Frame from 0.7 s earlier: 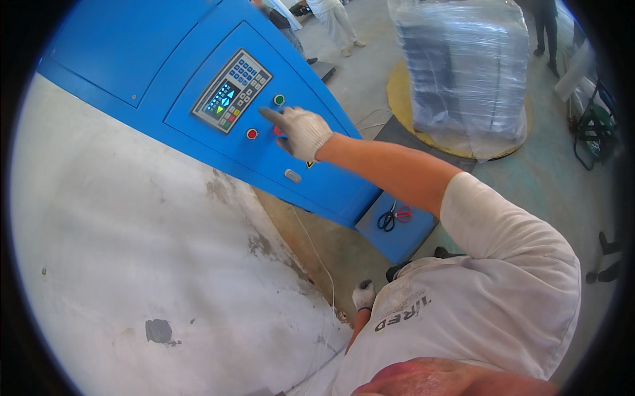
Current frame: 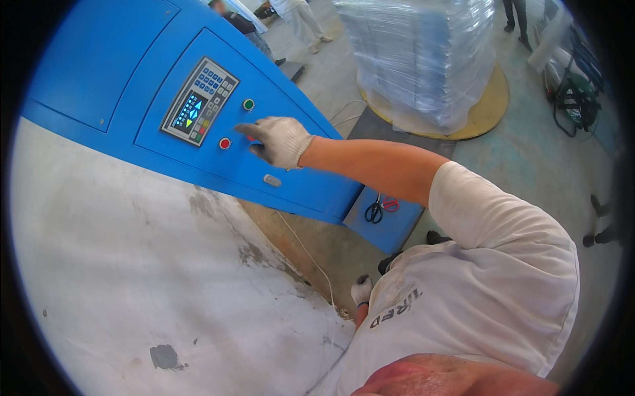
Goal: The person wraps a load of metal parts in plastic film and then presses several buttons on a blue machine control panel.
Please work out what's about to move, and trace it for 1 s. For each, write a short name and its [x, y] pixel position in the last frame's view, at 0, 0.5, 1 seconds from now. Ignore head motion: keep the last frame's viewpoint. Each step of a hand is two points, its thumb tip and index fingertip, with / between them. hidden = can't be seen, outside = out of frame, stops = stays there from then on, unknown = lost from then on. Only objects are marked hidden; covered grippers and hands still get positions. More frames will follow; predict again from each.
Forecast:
right hand: [257, 149]/[240, 128] outside [233, 144]/[216, 113]

